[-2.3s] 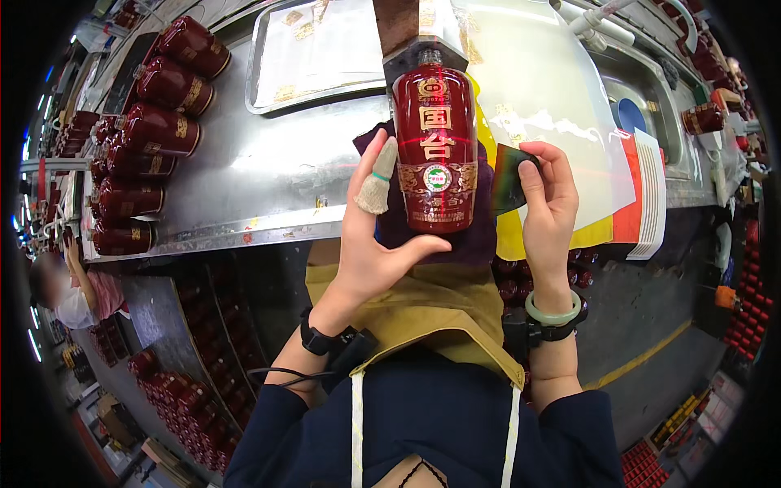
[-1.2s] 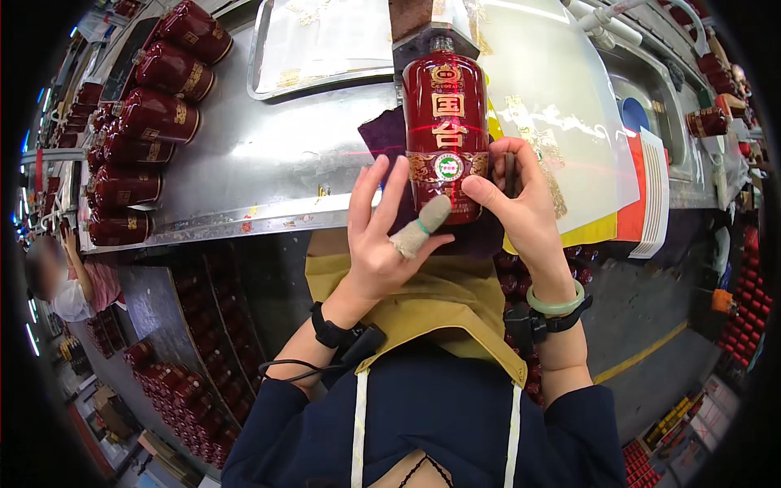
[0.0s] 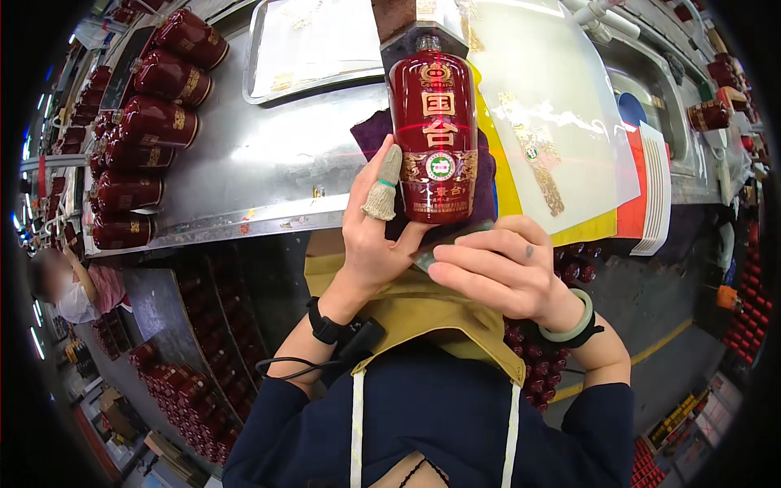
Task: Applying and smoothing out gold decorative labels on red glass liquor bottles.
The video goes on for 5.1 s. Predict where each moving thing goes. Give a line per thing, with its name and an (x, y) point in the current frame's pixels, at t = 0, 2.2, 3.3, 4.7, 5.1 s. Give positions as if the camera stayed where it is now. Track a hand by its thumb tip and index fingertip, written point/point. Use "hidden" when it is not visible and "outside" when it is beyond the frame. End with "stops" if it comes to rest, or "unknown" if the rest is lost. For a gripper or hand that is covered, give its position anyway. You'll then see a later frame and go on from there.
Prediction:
dark green scraper card: (449, 244) (488, 175) (492, 165) (507, 175) (495, 181)
left hand: (429, 211)/(400, 150) (417, 209)/(419, 149) (436, 216)/(445, 162) (439, 220)/(389, 130) (419, 158)/(391, 110)
right hand: (460, 274)/(444, 265) (499, 158)/(504, 137) (482, 153)/(484, 145) (521, 158)/(522, 143) (503, 165)/(509, 148)

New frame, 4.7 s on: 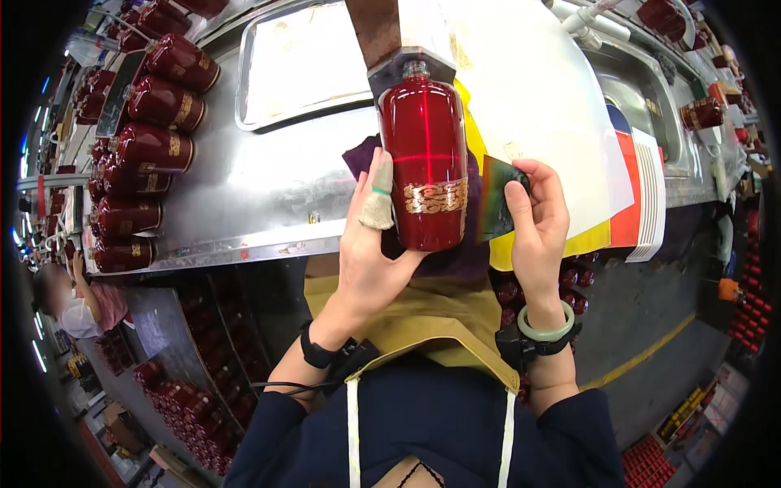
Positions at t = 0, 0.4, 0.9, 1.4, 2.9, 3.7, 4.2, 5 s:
red glass liquor bottle with gold lettering: (425, 159) (426, 159) (427, 158) (431, 156) (426, 156) (421, 143) (438, 154) (436, 141)
dark green scraper card: (500, 198) (488, 204) (448, 204) (475, 208) (441, 210) (450, 167) (551, 160) hidden
left hand: (435, 243)/(383, 157) (413, 186)/(385, 137) (402, 189)/(388, 145) (427, 233)/(405, 167) (426, 231)/(402, 172) (427, 217)/(379, 150) (466, 223)/(403, 169) (449, 212)/(427, 158)
right hand: (514, 181)/(515, 164) (496, 188)/(502, 170) (457, 189)/(465, 170) (478, 191)/(491, 175) (459, 235)/(441, 225) (476, 174)/(461, 159) (547, 162)/(553, 142) (473, 192)/(463, 188)

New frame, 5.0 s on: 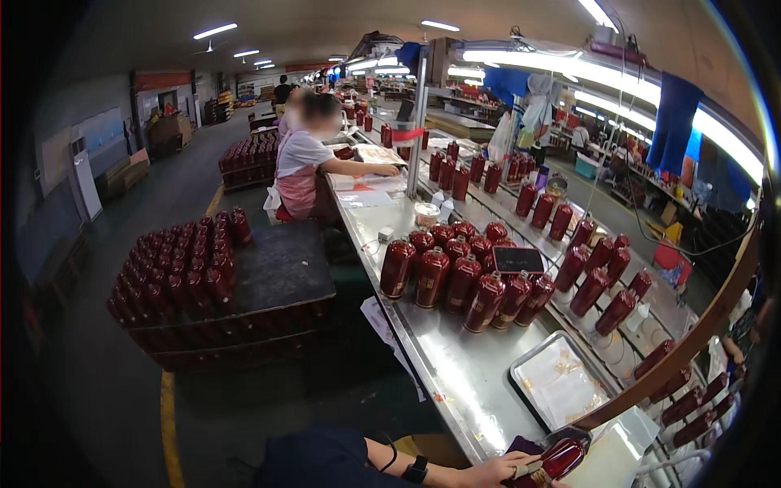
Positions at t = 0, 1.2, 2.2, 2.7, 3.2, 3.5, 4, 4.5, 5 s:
dark green scraper card: hidden hidden hidden (592, 456) outside outside outside (542, 487) (579, 479)
left hand: outside/(546, 465) outside/(533, 451) (492, 487)/(528, 456) (495, 484)/(532, 453) (507, 485)/(534, 448) (511, 479)/(533, 449) outside/(532, 457) outside/(538, 458) outside/(534, 467)
right hand: outside/(544, 485) (526, 484)/(534, 473) (541, 473)/(548, 465) (582, 461)/(588, 456) outside outside outside/(539, 487) outside/(549, 484) (576, 485)/(584, 475)

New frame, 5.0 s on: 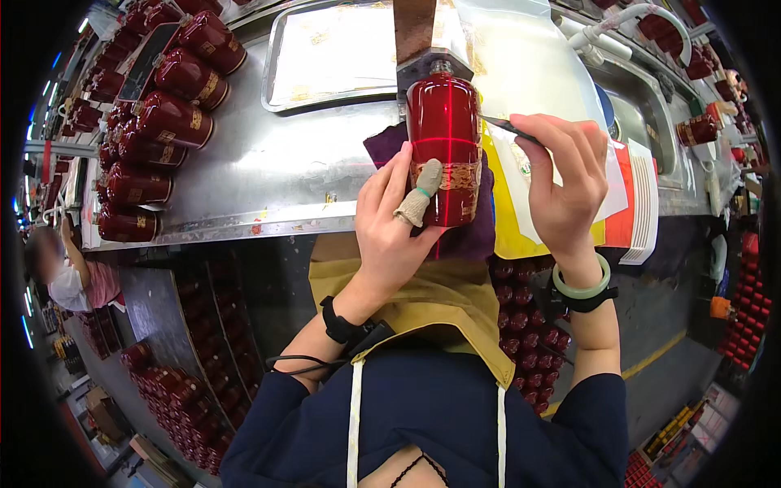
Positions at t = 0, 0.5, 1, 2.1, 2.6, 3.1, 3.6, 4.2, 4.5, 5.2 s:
dark green scraper card: (512, 131) (438, 230) (481, 111) (478, 70) (531, 133) (441, 207) (469, 175) (468, 179) (451, 206) (475, 158)
left hand: (437, 216)/(432, 164) (435, 213)/(414, 164) (443, 217)/(404, 153) (433, 217)/(407, 155) (431, 219)/(437, 161) (430, 213)/(413, 154) (431, 215)/(408, 152) (425, 218)/(412, 162) (427, 218)/(418, 166) (426, 218)/(408, 158)
right hand: (520, 139)/(515, 123) (479, 228)/(456, 212) (495, 129)/(484, 115) (479, 86)/(476, 77) (521, 139)/(535, 122) (467, 220)/(458, 214) (482, 201)/(468, 192) (482, 214)/(468, 192) (481, 224)/(467, 198) (481, 180)/(479, 167)

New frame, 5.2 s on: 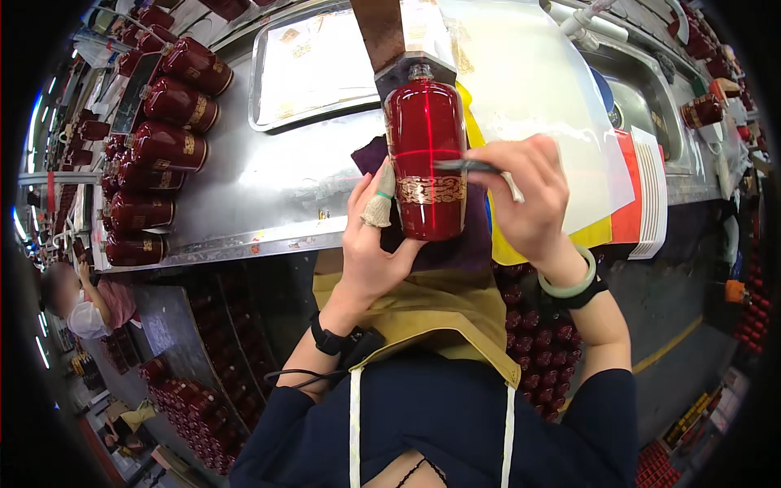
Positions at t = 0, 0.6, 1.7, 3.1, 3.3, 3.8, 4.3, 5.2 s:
dark green scraper card: (464, 166) (503, 163) (478, 213) hidden hidden hidden (590, 202) (502, 243)
thin gold decal strip: hidden hidden hidden hidden hidden (680, 147) (544, 171) (443, 234)
left hand: (422, 227)/(397, 170) (431, 221)/(429, 171) (412, 233)/(412, 213) (437, 227)/(406, 158) (432, 227)/(400, 162) (431, 224)/(451, 186) (427, 229)/(394, 175) (427, 229)/(397, 173)
right hand: (472, 187)/(467, 176) (506, 155)/(510, 138) (493, 232)/(477, 228) (672, 180)/(667, 185) (670, 177)/(668, 182) (675, 158)/(672, 156) (557, 182)/(559, 188) (454, 236)/(468, 234)

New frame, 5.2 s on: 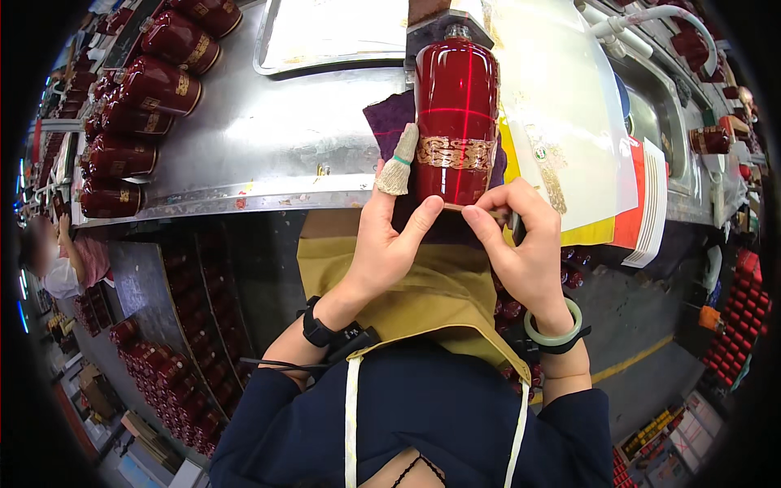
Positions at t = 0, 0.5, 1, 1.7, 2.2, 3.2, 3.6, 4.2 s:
dark green scraper card: (517, 224) (520, 223) (520, 221) (524, 216) (524, 216) (533, 221) (536, 224) (539, 218)
thin gold decal strip: (455, 207) (457, 207) (457, 206) (478, 202) (470, 204) (463, 209) (463, 210) (475, 206)
right hand: (468, 211)/(482, 211) (474, 204)/(490, 210) (473, 203)/(491, 208) (483, 203)/(503, 209) (483, 202)/(502, 207) (488, 216)/(503, 216) (489, 218)/(504, 220) (497, 206)/(509, 211)

